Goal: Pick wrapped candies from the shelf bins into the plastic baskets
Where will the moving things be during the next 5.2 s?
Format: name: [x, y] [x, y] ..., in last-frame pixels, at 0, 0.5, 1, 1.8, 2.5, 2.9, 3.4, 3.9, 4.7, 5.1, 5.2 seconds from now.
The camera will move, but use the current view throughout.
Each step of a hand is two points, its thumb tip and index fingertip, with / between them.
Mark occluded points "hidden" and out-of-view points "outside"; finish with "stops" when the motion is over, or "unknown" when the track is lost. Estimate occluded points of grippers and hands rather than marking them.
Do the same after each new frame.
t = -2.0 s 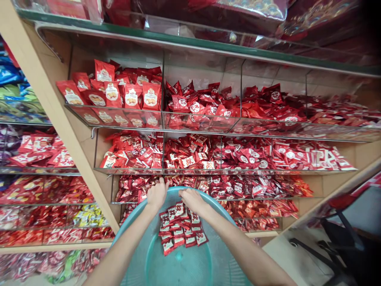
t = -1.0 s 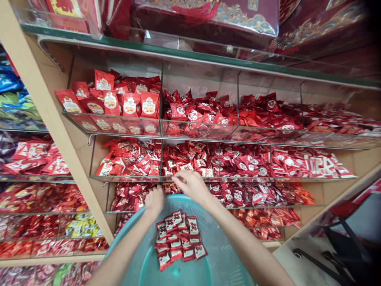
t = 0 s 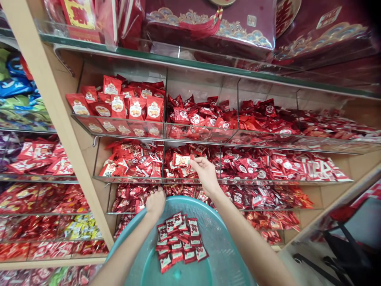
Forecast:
teal plastic basket: [179, 252] [179, 259] [181, 261] [180, 258] [180, 252] [179, 253] [180, 258] [181, 263] [181, 264] stops
red and white wrapped candy: [182, 160] [180, 218] [191, 216] [188, 219] [188, 219] [188, 219] [188, 219] hidden hidden hidden hidden
red and white wrapped candy: hidden hidden hidden hidden hidden [192, 157] [182, 181] [183, 212] [174, 213] [171, 221] [171, 221]
right hand: [190, 160]/[192, 162] [186, 217]/[183, 208] [194, 219]/[196, 214] [194, 211]/[190, 208] [191, 153]/[188, 154] [190, 155]/[188, 156] [187, 172]/[190, 173] [186, 206]/[188, 204] [174, 219]/[176, 214] [178, 225]/[174, 228] [177, 224]/[172, 226]

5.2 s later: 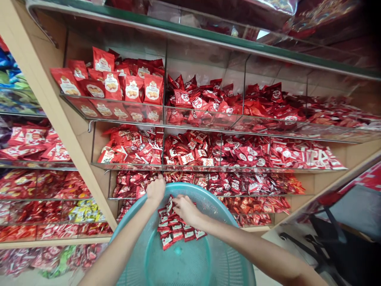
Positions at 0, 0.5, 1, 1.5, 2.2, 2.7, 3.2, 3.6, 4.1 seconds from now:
right hand: [177, 208]/[172, 210] [173, 212]/[172, 208] [170, 211]/[173, 208] [168, 214]/[167, 212] [164, 221]/[166, 220] [186, 199]/[185, 199] [184, 208]/[185, 204] [183, 208]/[180, 202] [185, 182]/[183, 175]

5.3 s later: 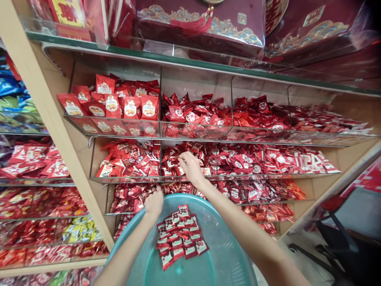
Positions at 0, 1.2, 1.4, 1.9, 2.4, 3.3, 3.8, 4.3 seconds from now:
teal plastic basket: [179, 251] [181, 258] [181, 259] [181, 260] [182, 260] [179, 267] [179, 260] [184, 256]
red and white wrapped candy: hidden [187, 162] [182, 161] [175, 211] [173, 215] hidden hidden hidden
left hand: [159, 193]/[158, 191] [159, 193]/[158, 190] [159, 194]/[158, 190] [161, 192]/[159, 191] [161, 193]/[159, 191] [162, 195]/[160, 195] [174, 195]/[167, 196] [175, 194]/[169, 194]
right hand: [180, 159]/[177, 161] [182, 166]/[181, 159] [186, 168]/[181, 162] [178, 208]/[173, 207] [172, 222]/[172, 222] [172, 232]/[170, 226] [177, 225]/[175, 213] [184, 187]/[185, 193]

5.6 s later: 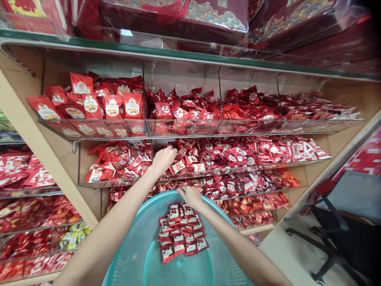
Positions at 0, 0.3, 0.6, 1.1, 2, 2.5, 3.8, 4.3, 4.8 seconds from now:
teal plastic basket: [177, 249] [178, 247] [178, 248] [178, 260] [178, 258] [178, 259] [176, 247] [176, 236] [179, 237]
red and white wrapped candy: hidden [177, 150] [178, 149] [172, 195] [173, 197] [171, 198] [173, 212] stops
left hand: [177, 155]/[177, 154] [175, 155]/[177, 152] [176, 151]/[176, 147] [171, 193]/[171, 190] [172, 190]/[171, 192] [169, 189]/[168, 190] [168, 239]/[175, 211] [162, 234]/[168, 215] [164, 234]/[170, 211]
right hand: [178, 188]/[180, 192] [178, 188]/[180, 192] [178, 188]/[180, 192] [179, 189]/[180, 192] [177, 198]/[182, 201] [178, 202]/[180, 202] [176, 202]/[177, 201] [175, 200]/[177, 201] [179, 199]/[182, 201]

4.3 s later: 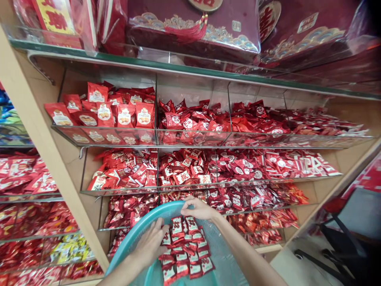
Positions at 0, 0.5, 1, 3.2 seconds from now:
teal plastic basket: [180, 256] [182, 258] [190, 254] hidden
left hand: [164, 252]/[170, 229] [166, 252]/[173, 226] [188, 168]/[188, 171] [178, 223]/[188, 202]
right hand: [180, 214]/[181, 215] [184, 212]/[187, 214] [197, 212]/[200, 215] unknown

